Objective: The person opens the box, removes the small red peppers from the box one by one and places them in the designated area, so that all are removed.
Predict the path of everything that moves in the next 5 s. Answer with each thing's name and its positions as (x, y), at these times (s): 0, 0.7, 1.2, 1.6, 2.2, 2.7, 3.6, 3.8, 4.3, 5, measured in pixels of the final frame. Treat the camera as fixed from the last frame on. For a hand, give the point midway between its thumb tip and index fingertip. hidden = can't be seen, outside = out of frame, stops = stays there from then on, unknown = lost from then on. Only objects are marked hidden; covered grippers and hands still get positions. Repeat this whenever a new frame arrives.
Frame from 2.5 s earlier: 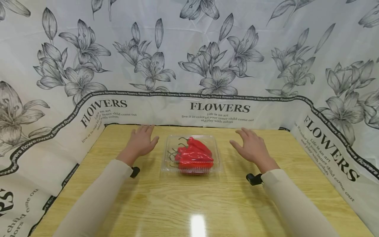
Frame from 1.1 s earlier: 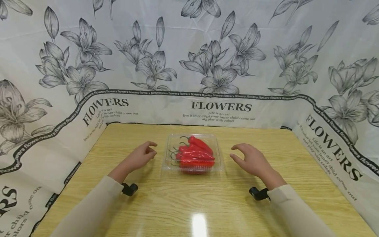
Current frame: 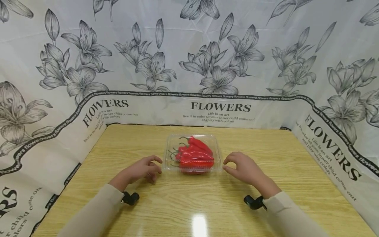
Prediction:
left hand: (167, 166) (171, 170) (171, 169) (171, 169) (172, 163) (172, 167) (174, 166) (174, 162) (173, 161) (172, 159)

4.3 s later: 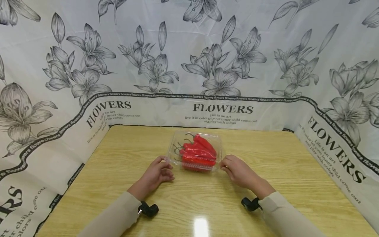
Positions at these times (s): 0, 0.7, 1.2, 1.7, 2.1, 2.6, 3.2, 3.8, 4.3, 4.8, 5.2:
left hand: (175, 162) (174, 160) (175, 162) (175, 161) (174, 162) (173, 164) (175, 168) (175, 156) (175, 149) stops
right hand: (226, 168) (225, 167) (227, 167) (227, 166) (227, 165) (228, 163) (231, 150) (231, 135) (231, 125) (230, 119) (228, 118)

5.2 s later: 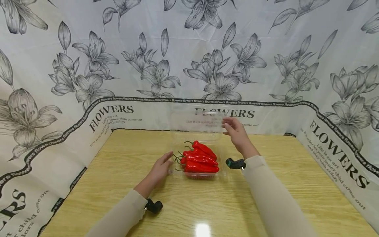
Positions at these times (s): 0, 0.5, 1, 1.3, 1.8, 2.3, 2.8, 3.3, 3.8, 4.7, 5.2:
small red pepper: (198, 155) (198, 155) (198, 155) (198, 155) (198, 155) (198, 155) (198, 155) (198, 155) (200, 157) (203, 157) (211, 150)
right hand: (229, 121) (226, 128) (225, 132) (224, 132) (224, 131) (218, 138) (212, 147) (208, 155) (208, 159) (212, 157) (219, 150)

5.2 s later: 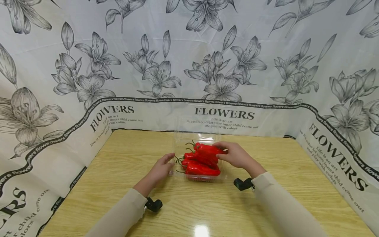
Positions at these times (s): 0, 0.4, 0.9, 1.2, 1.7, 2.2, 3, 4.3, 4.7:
small red pepper: (211, 151) (227, 147) (242, 149) (251, 153) (267, 158) (279, 161) (284, 164) hidden hidden
right hand: (219, 151) (233, 146) (249, 148) (258, 152) (274, 157) (286, 161) (292, 163) (265, 149) (253, 152)

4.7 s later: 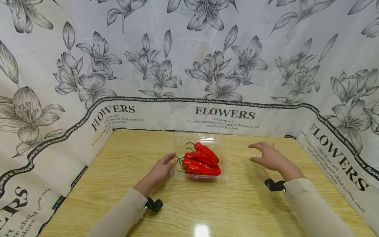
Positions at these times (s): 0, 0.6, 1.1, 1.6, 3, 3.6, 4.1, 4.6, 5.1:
small red pepper: (199, 166) (199, 166) (199, 166) (199, 166) (199, 166) (198, 166) (199, 167) (206, 160) (217, 157)
right hand: (254, 152) (239, 153) (229, 154) (220, 158) (204, 169) (204, 169) (205, 167) (212, 161) (220, 157)

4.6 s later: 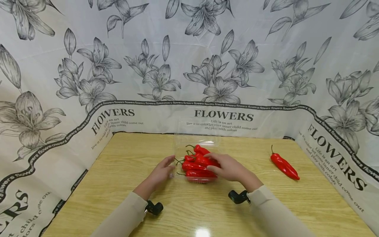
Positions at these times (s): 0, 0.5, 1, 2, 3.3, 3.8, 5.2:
small red pepper: (205, 162) (216, 158) (228, 157) (248, 156) (268, 161) (271, 163) (273, 163)
right hand: (211, 162) (219, 158) (231, 157) (250, 157) (273, 161) (277, 164) (280, 164)

